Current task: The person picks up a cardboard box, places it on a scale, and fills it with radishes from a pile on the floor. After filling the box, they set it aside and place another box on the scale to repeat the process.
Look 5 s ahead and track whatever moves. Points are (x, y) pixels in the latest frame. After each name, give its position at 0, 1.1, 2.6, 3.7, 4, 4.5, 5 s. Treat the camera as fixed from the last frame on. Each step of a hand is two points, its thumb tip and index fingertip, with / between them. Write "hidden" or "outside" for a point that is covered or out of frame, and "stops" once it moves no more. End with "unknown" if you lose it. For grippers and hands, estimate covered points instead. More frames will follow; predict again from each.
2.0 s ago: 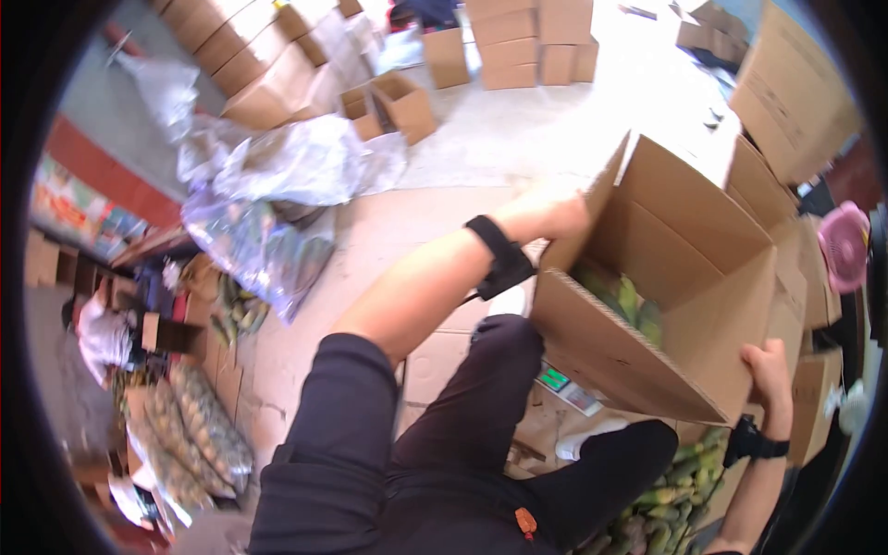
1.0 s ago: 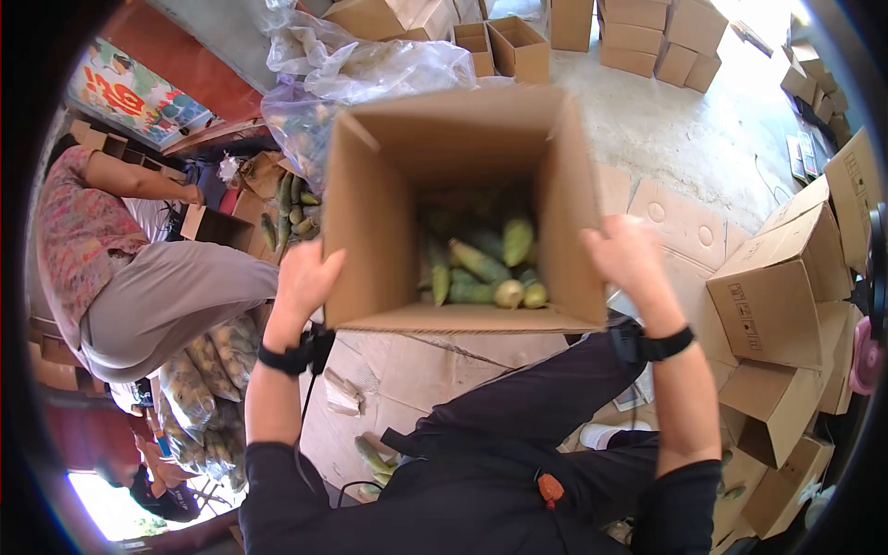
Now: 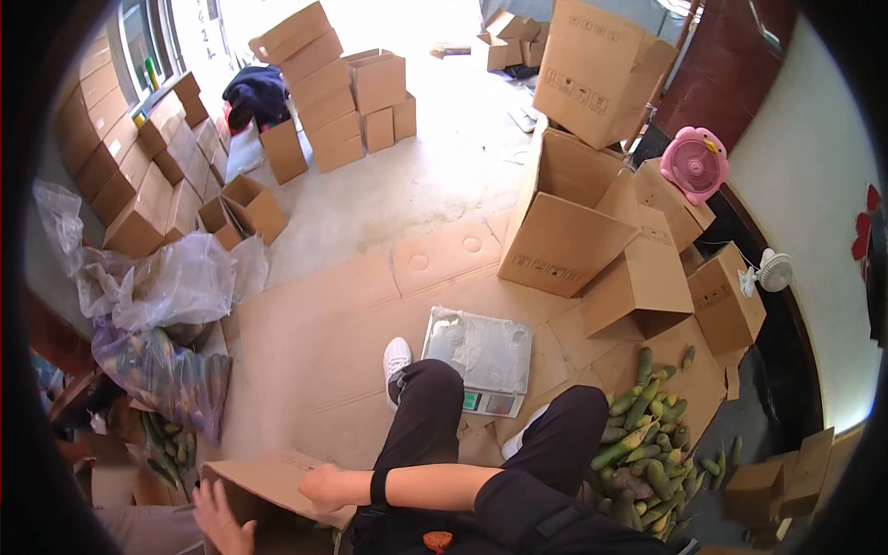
open cardboard box of radishes: (277, 506) hidden hidden (296, 501) stops
large open cardboard box: (569, 215) (569, 215) (523, 217) (493, 247) (478, 306) (474, 299) (457, 295)

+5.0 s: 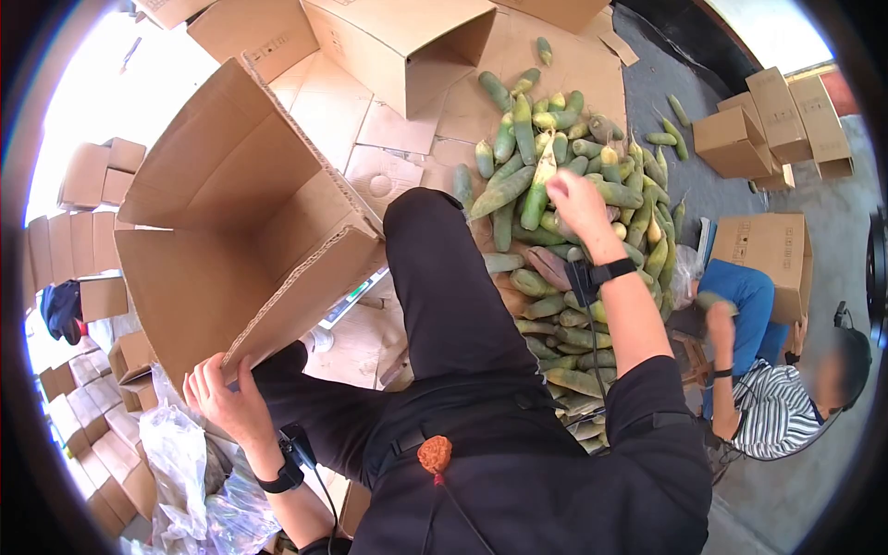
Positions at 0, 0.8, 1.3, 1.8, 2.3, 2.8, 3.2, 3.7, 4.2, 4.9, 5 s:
large open cardboard box: (250, 229) (273, 189) (274, 178) (249, 169) (191, 199) (173, 256) (195, 219) (224, 207) (249, 175) (242, 166) (238, 167)
green radish with pale end: (502, 261) (502, 261) (502, 261) (502, 261) (518, 233) (400, 27) (302, 236) hidden hidden hidden (358, 235)
right hand: (550, 191)/(551, 191) (507, 254)/(504, 248) (468, 276)/(465, 273) (490, 297)/(486, 290) (520, 228)/(530, 211) (458, 6)/outside (304, 233)/(277, 232) (321, 237)/(318, 240) (471, 167)/(484, 167) (496, 188)/(492, 201) (510, 187)/(502, 199)

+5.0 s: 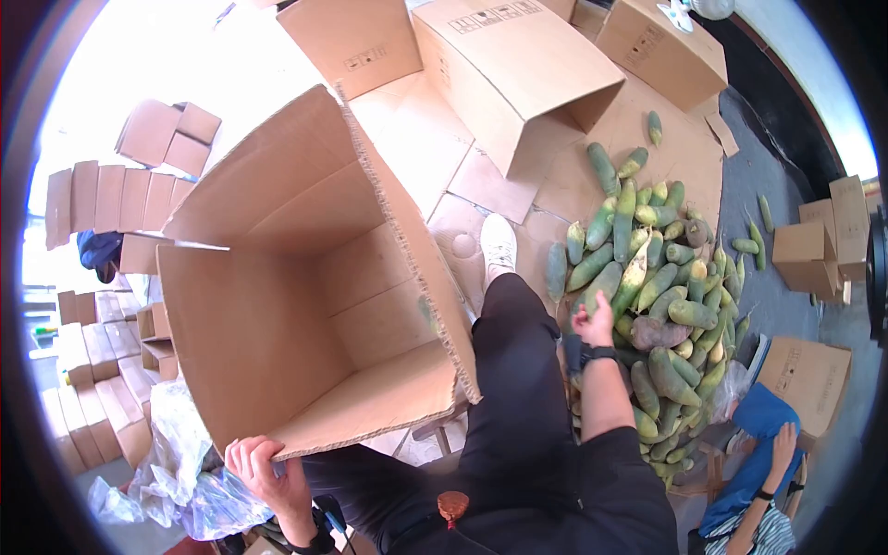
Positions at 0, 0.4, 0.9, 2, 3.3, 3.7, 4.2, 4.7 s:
large open cardboard box: (316, 277) (302, 289) (302, 299) (334, 300) (344, 273) (309, 287) (295, 291) (302, 289)
long gray-green radish: (601, 287) (619, 250) (325, 275) hidden hidden (426, 294) stops
right hand: (599, 291)/(587, 299) (638, 315)/(631, 308) (362, 397)/(377, 313) (618, 378)/(618, 374) (544, 429)/(549, 420) (634, 363)/(633, 355) (378, 403)/(392, 379) (407, 419)/(404, 411)

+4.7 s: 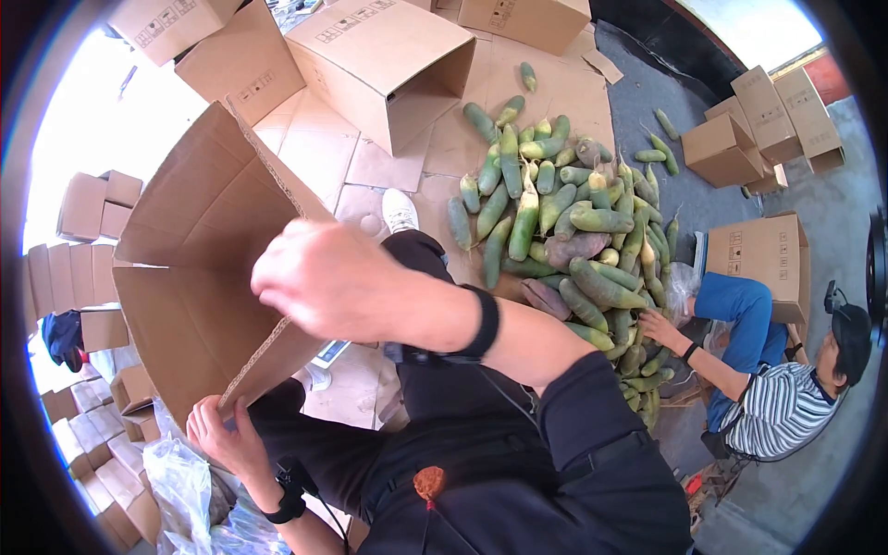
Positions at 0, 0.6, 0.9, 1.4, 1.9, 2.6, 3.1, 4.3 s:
long curved dark green radish: (601, 219) (601, 219) (598, 218) (602, 201) (369, 27) (290, 247) (283, 291) (283, 291)
left hand: (236, 401)/(221, 402) (236, 400)/(220, 401) (235, 397)/(221, 402) (212, 398)/(211, 404) (166, 399)/(144, 382) (187, 398)/(155, 376) (188, 393)/(158, 374) (185, 393)/(159, 370)
right hand: (278, 288)/(277, 283) (573, 206)/(567, 188) (574, 213)/(573, 211) (627, 195)/(635, 179) outside (225, 257)/(223, 260) (173, 282)/(169, 284) (555, 229)/(556, 220)

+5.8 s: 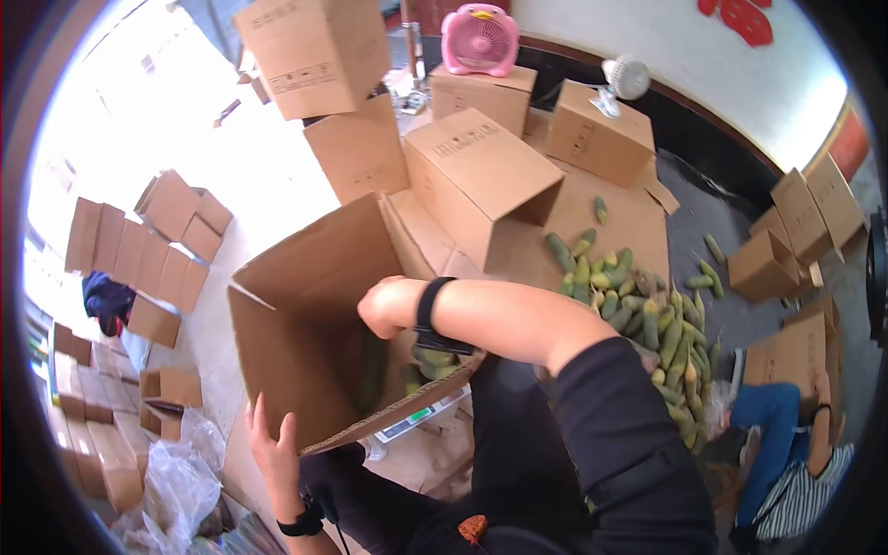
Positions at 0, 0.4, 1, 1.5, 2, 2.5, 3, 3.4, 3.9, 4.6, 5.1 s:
long tapered green radish: (653, 401) (653, 401) (653, 401) (658, 401) (647, 384) (635, 256) (344, 282) (373, 325) (386, 361) stops
right hand: (398, 324)/(391, 323) (366, 325)/(359, 325) (605, 323)/(604, 318) (629, 389)/(634, 376) (636, 389)/(654, 370) (687, 268)/(691, 231) (329, 296)/(328, 257) (367, 323)/(353, 317) unknown

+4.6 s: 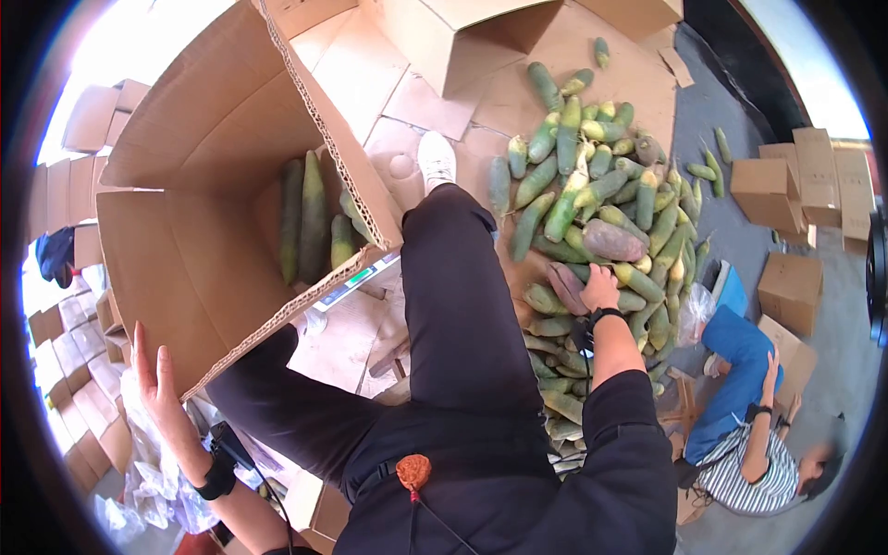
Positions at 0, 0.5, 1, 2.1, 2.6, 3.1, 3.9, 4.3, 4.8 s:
thick green radish: (619, 296) (598, 285) (658, 219) (348, 238) stops
split purple radish: (568, 287) (568, 287) (568, 287) (568, 287) (568, 287) (558, 272) (560, 213) (453, 91) (175, 262)
left hand: (157, 349)/(140, 324) (159, 348)/(139, 321) (159, 351)/(135, 325) (163, 350)/(137, 329) (159, 348)/(139, 325) (161, 348)/(140, 322) (162, 351)/(137, 327) (149, 364)/(122, 342) (143, 370)/(116, 349)
right hand: (586, 288)/(592, 267) (592, 302)/(594, 290) (685, 249)/(705, 222) (368, 130)/(351, 102) (568, 247)/(578, 227) (559, 297)/(580, 265) (582, 229)/(585, 216) (558, 134)/(546, 71) (209, 260)/(226, 152)

